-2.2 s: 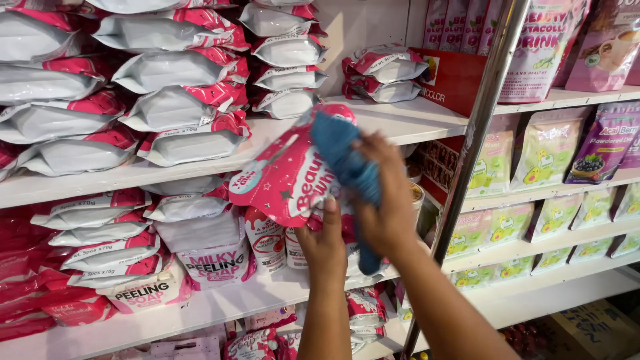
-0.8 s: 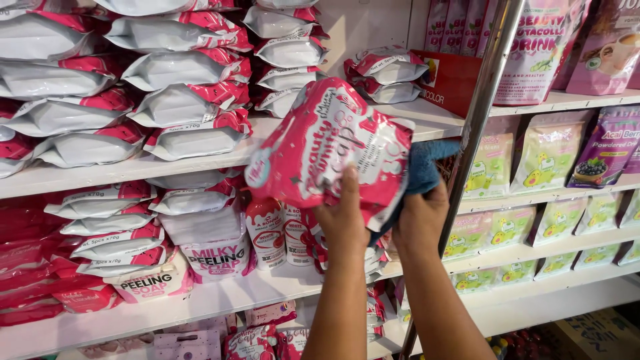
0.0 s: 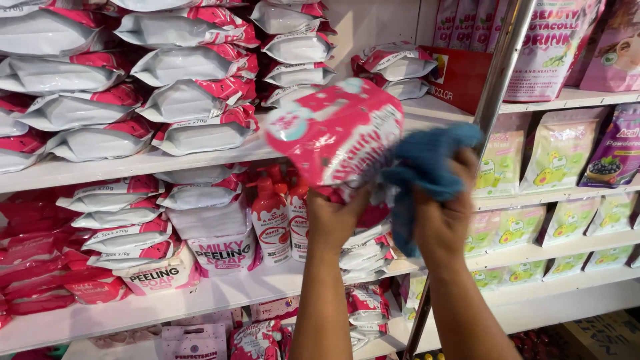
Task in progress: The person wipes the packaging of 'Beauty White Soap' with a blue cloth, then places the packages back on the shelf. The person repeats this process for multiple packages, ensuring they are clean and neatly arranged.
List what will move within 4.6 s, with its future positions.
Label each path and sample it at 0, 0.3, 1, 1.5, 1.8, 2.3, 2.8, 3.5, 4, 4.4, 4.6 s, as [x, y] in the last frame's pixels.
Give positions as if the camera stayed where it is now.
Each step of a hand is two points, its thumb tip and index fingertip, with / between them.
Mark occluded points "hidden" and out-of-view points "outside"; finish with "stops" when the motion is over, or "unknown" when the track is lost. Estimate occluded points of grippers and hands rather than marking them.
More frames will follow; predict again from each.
blue cloth: [428, 170] [398, 146] [414, 155] [424, 138] [405, 131] [334, 144] [390, 156] [371, 223] [368, 239] [396, 234] [403, 244]
pink and white soap pouch: [338, 140] [363, 166] [361, 170] [356, 180] [363, 185] [383, 205] [317, 152] [326, 123] [325, 116] [347, 145] [365, 155]
left hand: [369, 188]/[358, 166] [391, 208]/[378, 180] [378, 209]/[364, 179] [351, 215]/[342, 171] [367, 210]/[352, 169] [381, 216]/[362, 171] [329, 178]/[302, 142] [351, 150]/[313, 136] [344, 141]/[306, 127] [335, 158]/[300, 132] [344, 155]/[313, 129]
right hand: [421, 178]/[431, 159] [398, 150]/[388, 120] [411, 139]/[411, 126] [413, 110]/[421, 88] [410, 121]/[412, 91] [341, 173]/[317, 145] [393, 142]/[392, 133] [385, 192]/[378, 189] [374, 198]/[368, 197] [443, 171]/[415, 157] [433, 182]/[414, 152]

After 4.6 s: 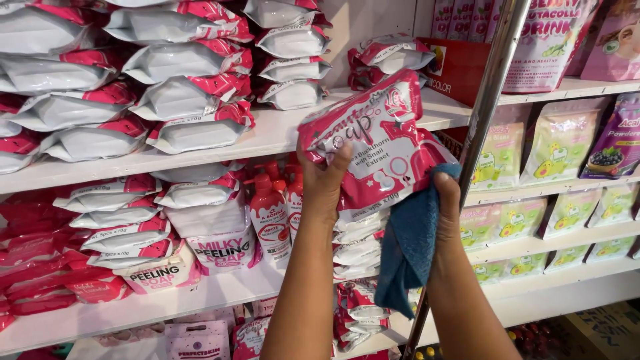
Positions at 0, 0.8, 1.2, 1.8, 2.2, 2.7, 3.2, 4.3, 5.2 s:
blue cloth: [410, 238] [406, 202] [382, 181] [389, 210] [409, 199] [401, 249] [424, 200] [469, 177] [457, 108]
pink and white soap pouch: [370, 148] [359, 158] [353, 156] [335, 136] [346, 145] [374, 154] [382, 165] [445, 109] [416, 92]
left hand: [348, 148]/[315, 122] [329, 177]/[341, 128] [339, 170]/[340, 135] [316, 151]/[281, 136] [374, 161]/[287, 141] [360, 168]/[309, 141] [403, 178]/[332, 159] [432, 115]/[384, 88] [396, 83]/[364, 84]
right hand: [441, 174]/[421, 143] [378, 143]/[370, 140] [368, 146]/[363, 130] [391, 206]/[388, 190] [401, 167]/[390, 167] [389, 179]/[377, 171] [420, 176]/[409, 158] [484, 115]/[478, 108] [462, 127]/[460, 98]

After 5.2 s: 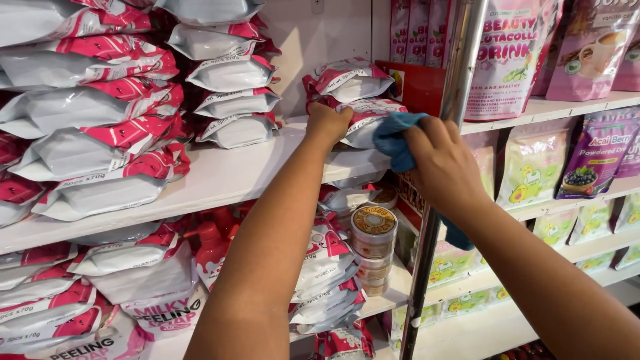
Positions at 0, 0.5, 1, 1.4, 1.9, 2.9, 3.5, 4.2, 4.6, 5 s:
blue cloth: [405, 145] [403, 175] [381, 134] [353, 156] [328, 171] [323, 165] [323, 165] [323, 165] [311, 168] [339, 161]
pink and white soap pouch: [368, 120] [355, 123] [346, 130] [358, 121] stops
pink and white soap pouch: [210, 9] [210, 9] [210, 9] [210, 9] [210, 9] [214, 16] [220, 18] [229, 33] [159, 92] [237, 142]
left hand: [350, 109]/[316, 110] [348, 133]/[342, 128] [341, 123]/[328, 124] [266, 143]/[257, 133] [254, 160]/[224, 112] [235, 43]/[177, 10] [217, 22]/[195, 38] [217, 54]/[215, 34] [200, 135]/[124, 101] [280, 187]/[204, 170]
right hand: [415, 163]/[409, 131] [400, 126]/[403, 116] [392, 121]/[395, 106] [352, 155]/[344, 127] [281, 141]/[274, 116] [251, 26]/[271, 9] [271, 38]/[281, 8] [284, 54]/[290, 20] [283, 179]/[277, 146] [330, 155]/[352, 102]

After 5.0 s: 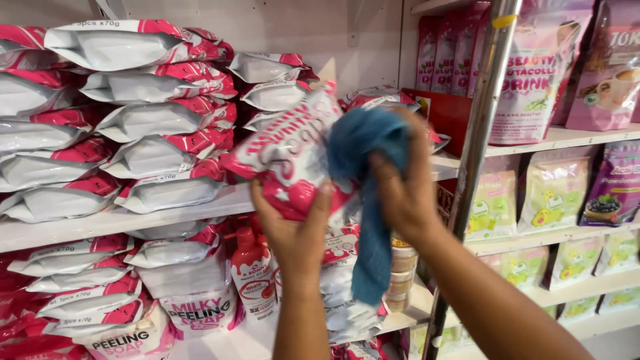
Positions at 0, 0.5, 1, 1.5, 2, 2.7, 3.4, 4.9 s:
blue cloth: [368, 175] [420, 187] [431, 195] [402, 209] [389, 231] [381, 201] [367, 203] [362, 161]
pink and white soap pouch: [292, 150] [376, 204] [400, 219] [349, 212] [314, 199] [308, 206] [298, 207] [355, 231]
left hand: [326, 187]/[261, 173] [409, 250]/[343, 217] [434, 271]/[369, 229] [379, 257]/[320, 238] [342, 236]/[305, 224] [317, 221]/[299, 204] [308, 230]/[291, 212] [344, 248]/[307, 190]
right hand: [371, 161]/[391, 119] [435, 157]/[445, 114] [464, 159]/[464, 133] [408, 198]/[421, 167] [386, 229]/[393, 207] [369, 210]/[372, 195] [352, 226]/[360, 218] [401, 166]/[384, 170]

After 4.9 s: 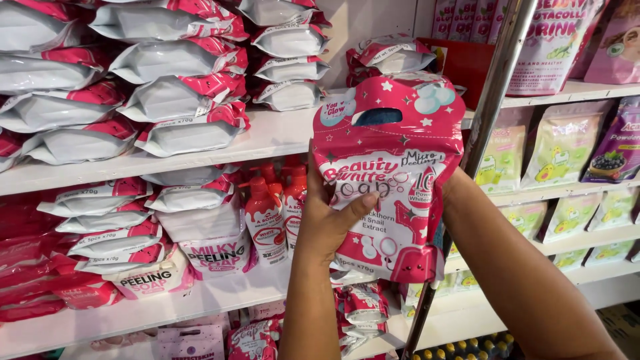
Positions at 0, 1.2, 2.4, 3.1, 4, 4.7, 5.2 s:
blue cloth: [378, 117] [340, 161] [428, 170] [462, 176] [420, 162] [360, 148] [323, 111]
pink and white soap pouch: [385, 180] [396, 152] [338, 167] [398, 155] [370, 80] [264, 16] [344, 71]
left hand: [372, 197]/[330, 141] [344, 161]/[338, 144] [275, 142]/[275, 126] [419, 190]/[343, 132] [396, 110]/[330, 108] [291, 55]/[201, 21] [341, 89]/[296, 53]
right hand: [424, 120]/[405, 125] [339, 193]/[346, 126] [424, 144]/[410, 142] [435, 167]/[440, 149] [434, 139]/[419, 120] [321, 86]/[321, 66] [380, 51]/[380, 22]

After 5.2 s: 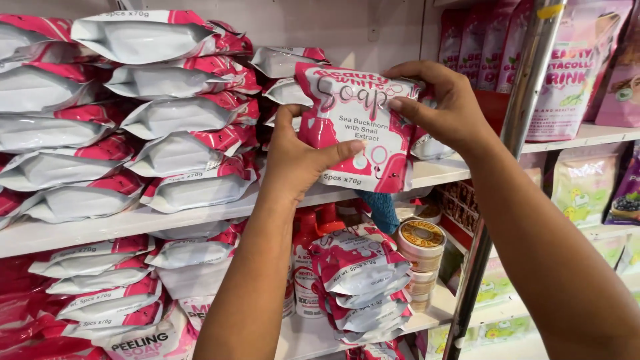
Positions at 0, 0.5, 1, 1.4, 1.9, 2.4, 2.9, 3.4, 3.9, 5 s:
pink and white soap pouch: [358, 125] [383, 118] [422, 85] [424, 89] [418, 116] [421, 117] [416, 118] [421, 116] [419, 110] [419, 110]
left hand: [356, 143]/[308, 108] [385, 137]/[309, 97] [423, 93]/[358, 85] [420, 85]/[376, 68] [403, 107]/[368, 107] [393, 96]/[359, 112] [409, 140]/[394, 116] [403, 138]/[388, 117] [313, 148]/[307, 121] [300, 84]/[254, 58]
right hand: [393, 106]/[391, 78] [436, 79]/[436, 74] [460, 63]/[473, 48] [457, 60]/[468, 69] [442, 107]/[439, 100] [451, 128]/[457, 100] [433, 132]/[438, 112] [420, 135]/[424, 130] [388, 151]/[391, 145] [308, 78]/[312, 56]

